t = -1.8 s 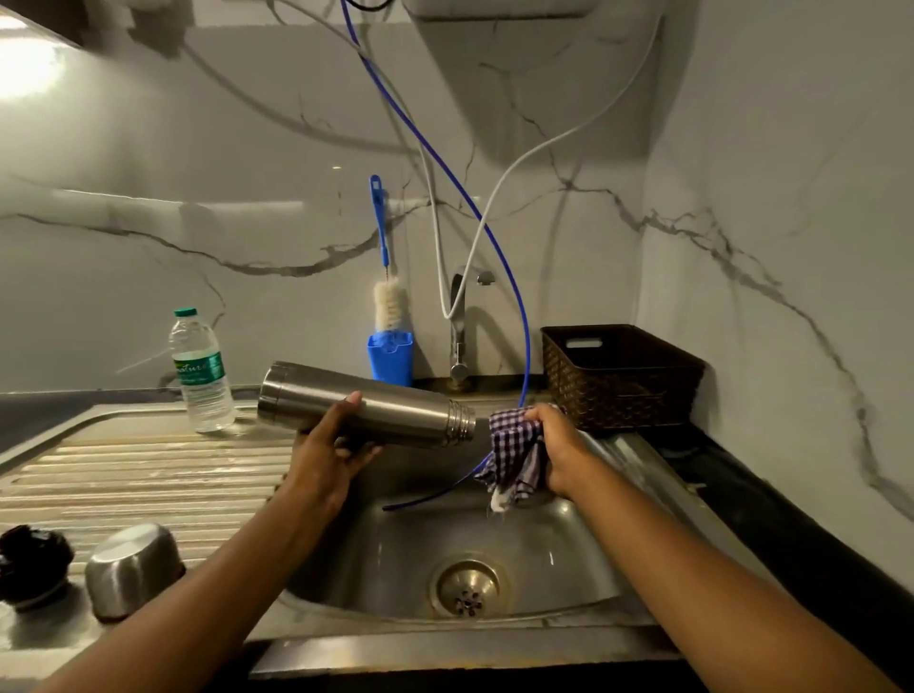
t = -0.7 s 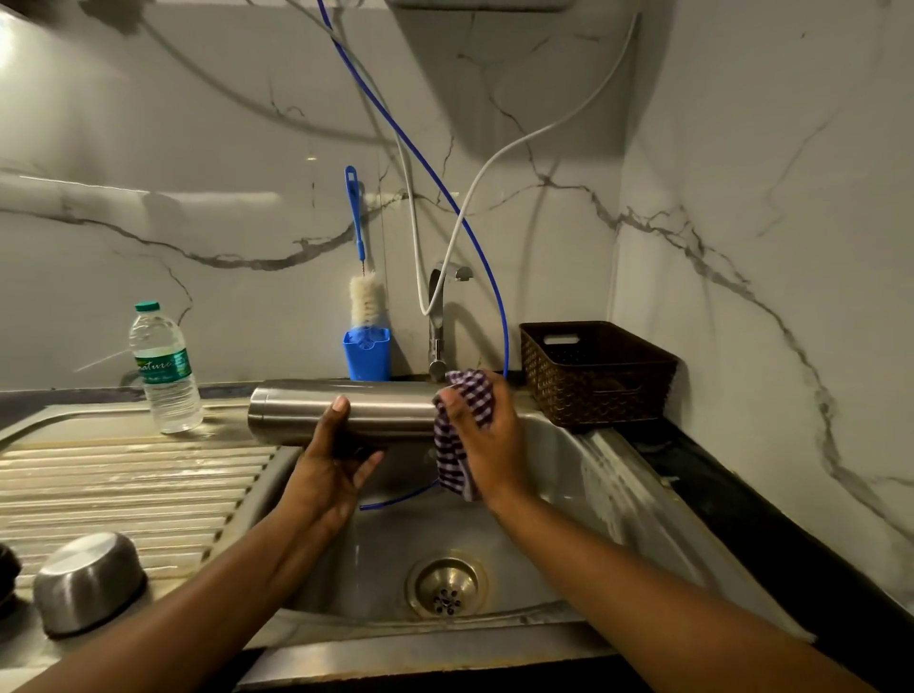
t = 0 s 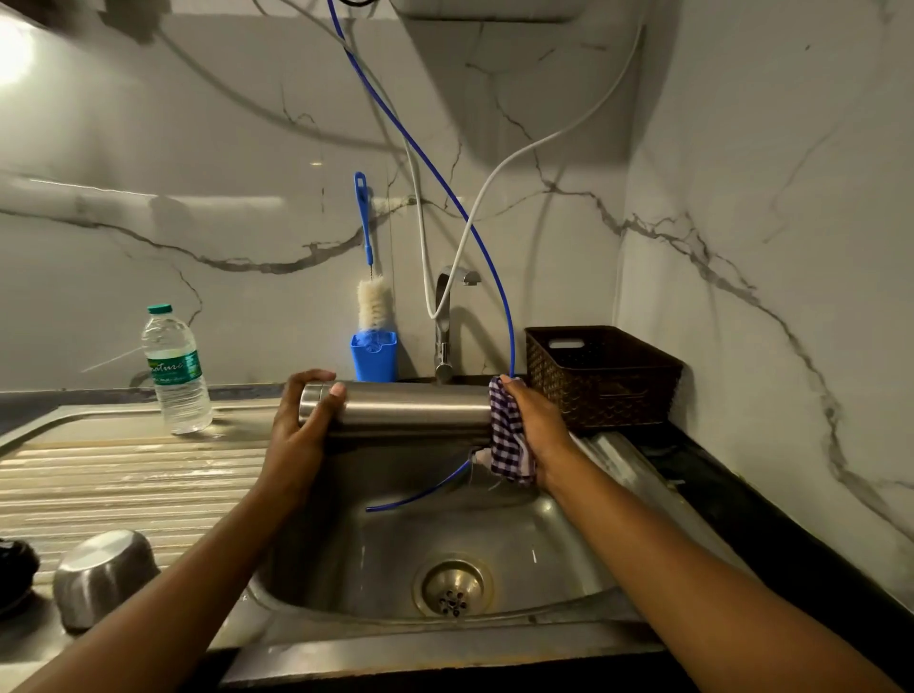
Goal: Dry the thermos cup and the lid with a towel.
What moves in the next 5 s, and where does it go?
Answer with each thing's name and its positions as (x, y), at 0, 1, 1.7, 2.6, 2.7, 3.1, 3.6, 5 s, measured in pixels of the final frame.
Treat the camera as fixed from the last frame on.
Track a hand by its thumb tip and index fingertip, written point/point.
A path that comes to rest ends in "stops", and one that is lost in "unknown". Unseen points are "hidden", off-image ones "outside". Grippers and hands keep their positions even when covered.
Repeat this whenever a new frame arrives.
stainless steel thermos: (407, 409) (407, 439) (406, 428) (397, 425) stops
purple checkered towel: (508, 430) (495, 404) (499, 417) (453, 422) (480, 421) (456, 434) (492, 417) (488, 427)
left hand: (347, 381)/(340, 370) (349, 419)/(346, 448) (330, 397)/(327, 414) (331, 386)/(331, 383) (327, 387)/(327, 383) (325, 385)/(328, 385) (326, 376)/(328, 405) (337, 386)/(338, 372)
right hand: (497, 376)/(489, 387) (473, 395)/(472, 376) (484, 384)/(486, 382) (427, 472)/(444, 380) (449, 465)/(467, 378) (443, 495)/(436, 376) (488, 427)/(477, 369) (475, 463)/(464, 376)

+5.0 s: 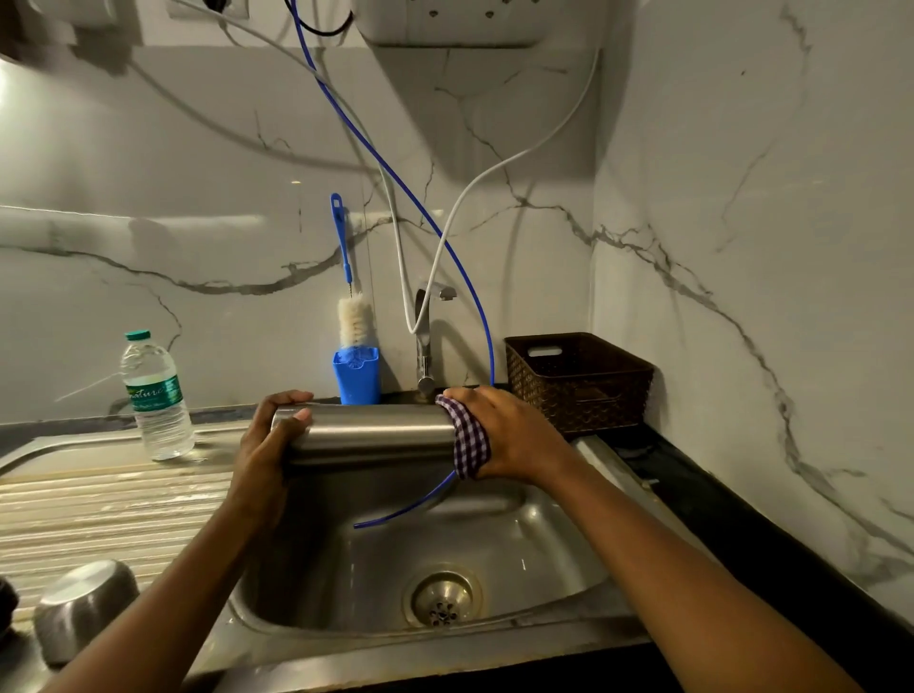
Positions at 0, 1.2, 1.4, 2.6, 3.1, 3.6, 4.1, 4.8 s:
stainless steel thermos: (374, 434) (367, 450) (378, 437) (378, 446) (381, 445) (375, 443) (380, 456) (381, 454)
purple checkered towel: (467, 437) (394, 462) (468, 444) (416, 457) (457, 451) (463, 433) (417, 467) (457, 462)
left hand: (317, 406)/(317, 391) (354, 418)/(348, 415) (310, 407)/(315, 399) (329, 415)/(333, 401) (310, 413)/(316, 400) (307, 406)/(308, 430) (340, 417)/(336, 413) (316, 411)/(316, 402)
right hand: (457, 473)/(442, 389) (388, 503)/(372, 403) (446, 493)/(436, 397) (399, 501)/(397, 399) (440, 503)/(423, 403) (459, 444)/(443, 390) (395, 504)/(397, 408) (435, 509)/(420, 420)

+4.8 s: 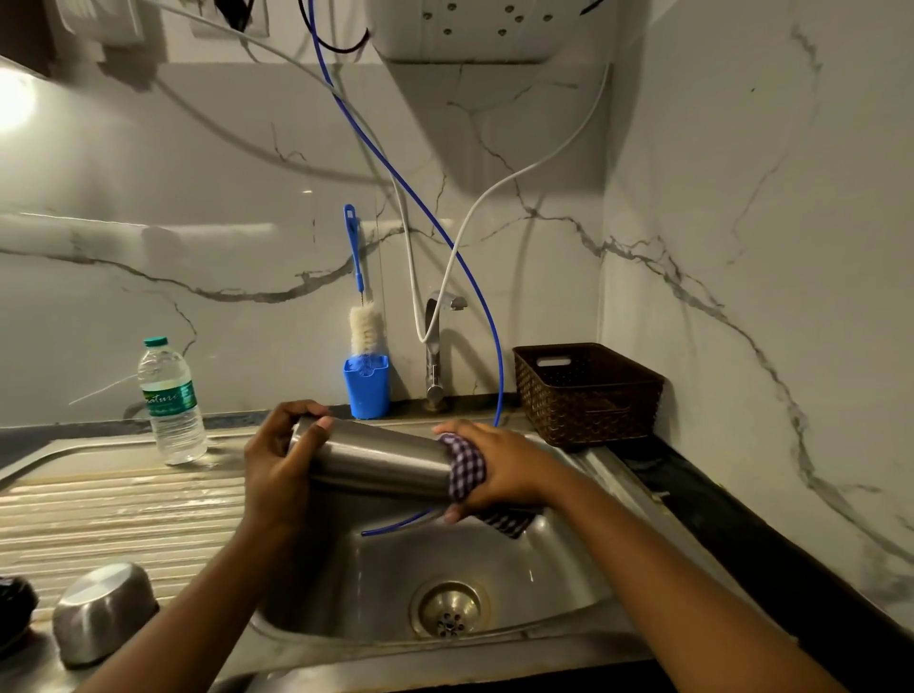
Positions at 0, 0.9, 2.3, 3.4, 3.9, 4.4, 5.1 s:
stainless steel thermos: (393, 463) (387, 474) (414, 482) (380, 441) (385, 439) (401, 450) (385, 435)
purple checkered towel: (467, 472) (419, 489) (425, 468) (463, 469) (468, 457) (478, 473) (471, 461)
left hand: (330, 420)/(330, 411) (367, 435)/(366, 433) (409, 437)/(388, 423) (310, 405)/(309, 412) (334, 417)/(326, 422) (345, 428)/(340, 417) (317, 410)/(326, 416)
right hand: (445, 519)/(430, 429) (404, 526)/(395, 428) (391, 500)/(409, 412) (453, 508)/(441, 419) (455, 486)/(451, 404) (457, 512)/(454, 419) (456, 494)/(454, 411)

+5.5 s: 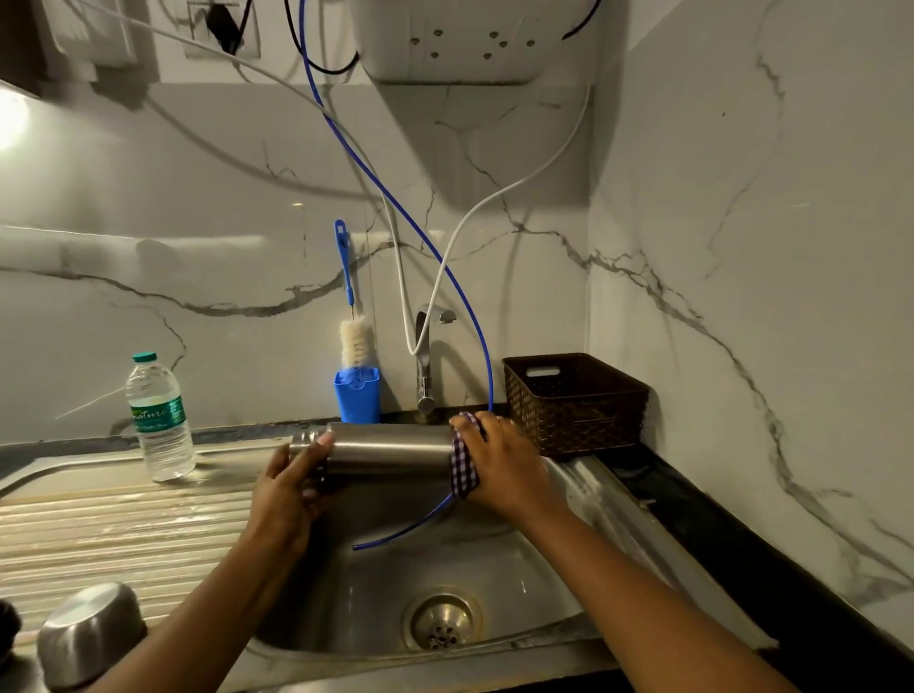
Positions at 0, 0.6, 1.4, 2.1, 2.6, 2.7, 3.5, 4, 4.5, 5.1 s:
stainless steel thermos: (384, 450) (398, 476) (383, 451) (407, 468) (399, 449) (395, 446) (408, 458) (392, 448) (368, 432) (383, 445)
purple checkered towel: (464, 460) (446, 495) (466, 452) (472, 478) (474, 466) (475, 457) (482, 471) (520, 483) (471, 438) (480, 492)
left hand: (330, 437)/(322, 435) (372, 466)/(336, 425) (323, 429)/(325, 438) (380, 480)/(364, 432) (362, 465)/(343, 412) (363, 445)/(342, 412) (367, 477)/(354, 416) (334, 456)/(319, 416) (294, 441)/(308, 422) (326, 449)/(312, 398)
right hand: (455, 487)/(453, 414) (432, 531)/(424, 440) (461, 483)/(452, 409) (455, 514)/(448, 424) (461, 500)/(453, 420) (460, 489)/(458, 413) (457, 514)/(450, 422) (476, 492)/(471, 417) (440, 426)/(461, 357) (457, 434)/(452, 467)

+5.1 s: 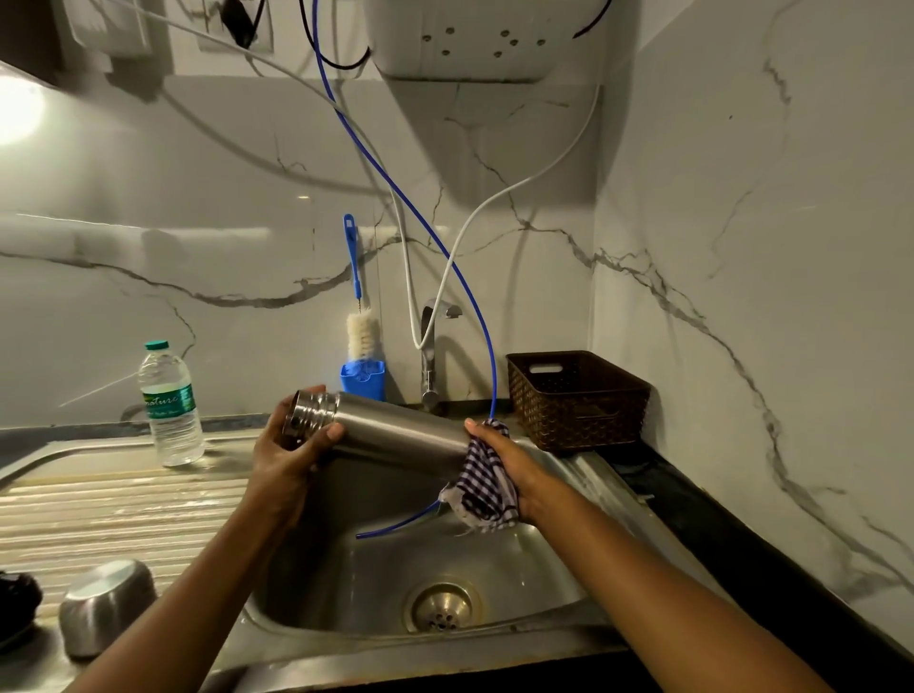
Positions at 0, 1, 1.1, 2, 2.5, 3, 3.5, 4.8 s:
stainless steel thermos: (391, 433) (193, 417) (152, 432) (120, 452) stops
purple checkered towel: (483, 483) (433, 499) (420, 504) (375, 513) (403, 492) (368, 483) (421, 492) (432, 465)
left hand: (337, 436)/(322, 387) (232, 379)/(168, 351) (201, 392)/(142, 372) (186, 408)/(99, 355) (376, 419)/(388, 433) (362, 433)/(372, 453) (407, 479)/(420, 498) (360, 436)/(359, 448)
right hand: (462, 426)/(456, 459) (419, 470)/(422, 468) (405, 471)/(414, 462) (395, 465)/(401, 452) (425, 461)/(430, 452) (377, 509)/(375, 466) (426, 398)/(414, 429) (506, 432)/(497, 417)

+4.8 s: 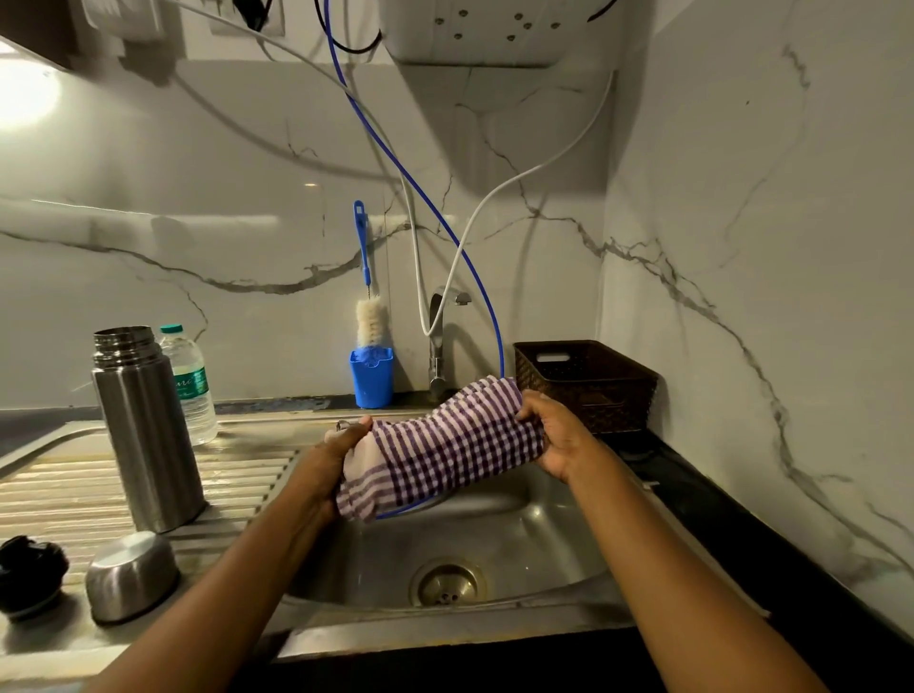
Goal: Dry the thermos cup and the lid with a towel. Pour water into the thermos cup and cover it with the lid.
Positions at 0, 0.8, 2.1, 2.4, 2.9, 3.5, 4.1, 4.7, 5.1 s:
stainless steel thermos: (147, 430) (147, 430) (147, 430) (147, 430) (147, 430) (132, 431) (99, 430) (99, 431) (125, 436)
purple checkered towel: (441, 447) (423, 495) (600, 342) (599, 398) stops
plastic water bottle with green label: (190, 384) (190, 384) (190, 384) (190, 384) (190, 384) (190, 384) (190, 384) (226, 397) (296, 433)
left hand: (371, 418)/(369, 431) (397, 426)/(424, 454) (578, 396)/(552, 371) (577, 397)/(547, 370) (397, 377)/(385, 350) (177, 427)/(122, 382) (139, 427)/(82, 383) (147, 428)/(92, 398) (188, 428)/(120, 407)
right hand: (513, 417)/(505, 402) (404, 449)/(406, 445) (599, 338)/(604, 324) (604, 350)/(609, 348) (479, 384)/(476, 375) (269, 460)/(262, 455) (166, 424)/(216, 385) (193, 418)/(228, 391) (270, 463)/(287, 425)

